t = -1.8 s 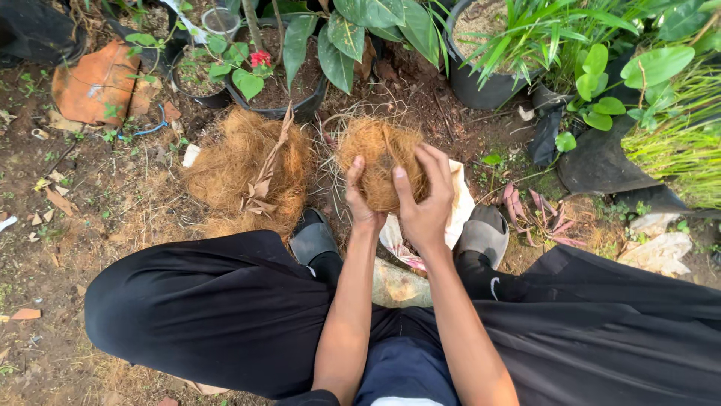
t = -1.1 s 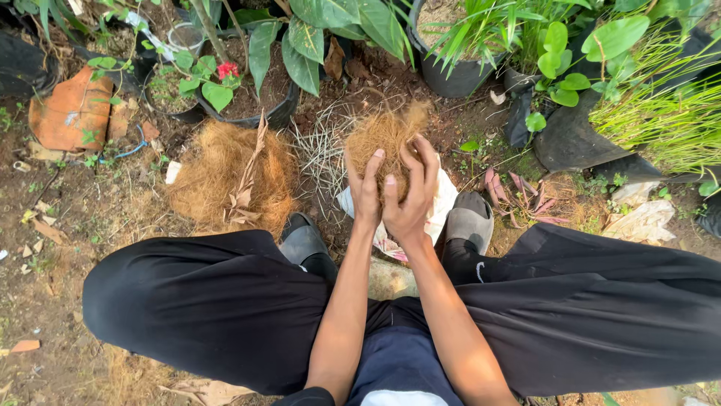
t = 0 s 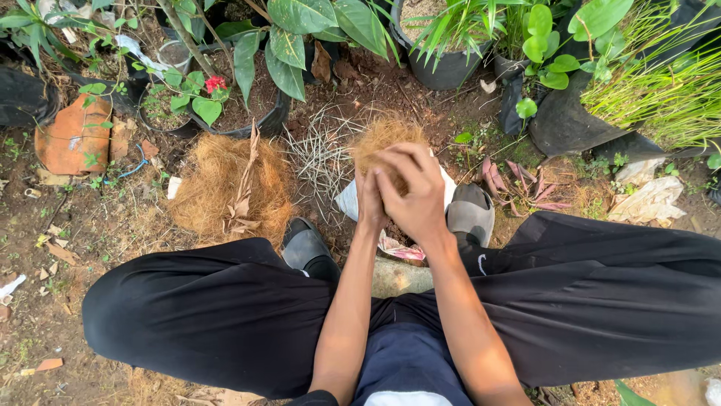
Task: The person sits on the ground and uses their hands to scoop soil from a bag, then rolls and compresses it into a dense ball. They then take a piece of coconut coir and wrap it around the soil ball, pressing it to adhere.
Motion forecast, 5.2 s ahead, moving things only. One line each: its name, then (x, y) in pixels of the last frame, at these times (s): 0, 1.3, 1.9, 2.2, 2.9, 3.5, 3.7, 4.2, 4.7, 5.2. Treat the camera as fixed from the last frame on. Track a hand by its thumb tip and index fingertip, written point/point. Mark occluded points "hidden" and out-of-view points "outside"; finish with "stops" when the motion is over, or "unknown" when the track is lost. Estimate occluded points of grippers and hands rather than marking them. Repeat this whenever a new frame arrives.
coconut coir-wrapped soil ball: (389, 158) (362, 159) (404, 144) (404, 153) (393, 158) (400, 156) (403, 152) (417, 146) (409, 146) (408, 144)
small purple leaf: hidden hidden hidden hidden (309, 190) (319, 193) (325, 194) (345, 174) hidden hidden
left hand: (378, 163)/(368, 140) (336, 163)/(352, 146) (373, 176)/(334, 144) (332, 183)/(343, 138) (349, 161)/(351, 116) (365, 164)/(370, 151) (381, 180)/(374, 152) (384, 161)/(380, 158) (377, 146)/(371, 134) (399, 156)/(368, 139)
right hand: (382, 172)/(382, 155) (376, 181)/(393, 139) (451, 149)/(427, 131) (451, 154)/(412, 138) (433, 154)/(396, 142) (432, 155)/(399, 143) (436, 153)/(404, 142) (452, 152)/(422, 132) (445, 149)/(419, 131) (438, 155)/(432, 139)

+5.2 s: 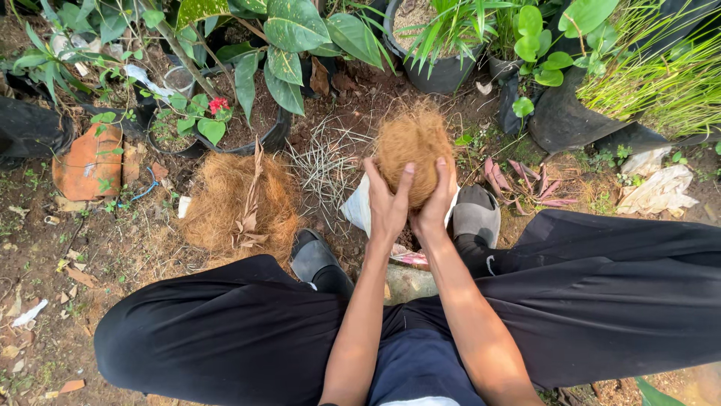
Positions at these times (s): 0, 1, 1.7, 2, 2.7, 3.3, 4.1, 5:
coconut coir-wrapped soil ball: (412, 153) (375, 164) (384, 167) (397, 165) (372, 169) (419, 171) (416, 183) (423, 180)
left hand: (404, 166)/(372, 150) (361, 170)/(363, 155) (374, 178)/(370, 153) (380, 172)/(389, 157) (363, 169)/(364, 158) (446, 191)/(389, 150) (392, 178)/(394, 148) (385, 179)/(377, 160)
right hand: (443, 162)/(436, 147) (380, 183)/(379, 173) (403, 181)/(418, 152) (404, 186)/(431, 156) (386, 208)/(406, 153) (462, 172)/(437, 150) (457, 176)/(430, 161) (462, 173)/(435, 155)

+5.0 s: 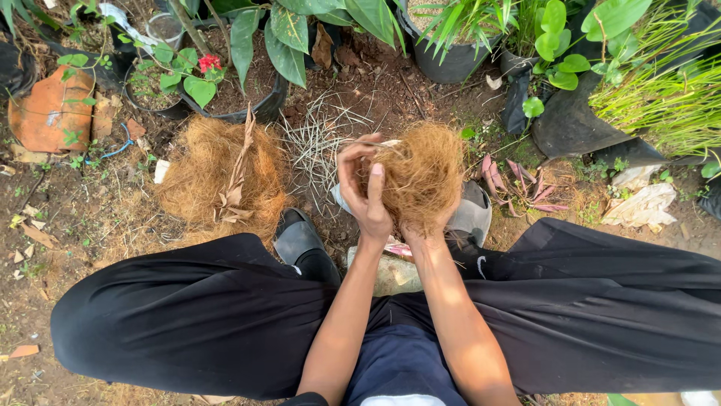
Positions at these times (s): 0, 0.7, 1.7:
coconut coir-wrapped soil ball: (417, 175) (429, 172) (379, 162)
left hand: (380, 170)/(373, 148) (414, 182)/(411, 176) (346, 147)/(357, 135)
right hand: (457, 171)/(431, 149) (457, 172)/(437, 150) (393, 189)/(407, 158)

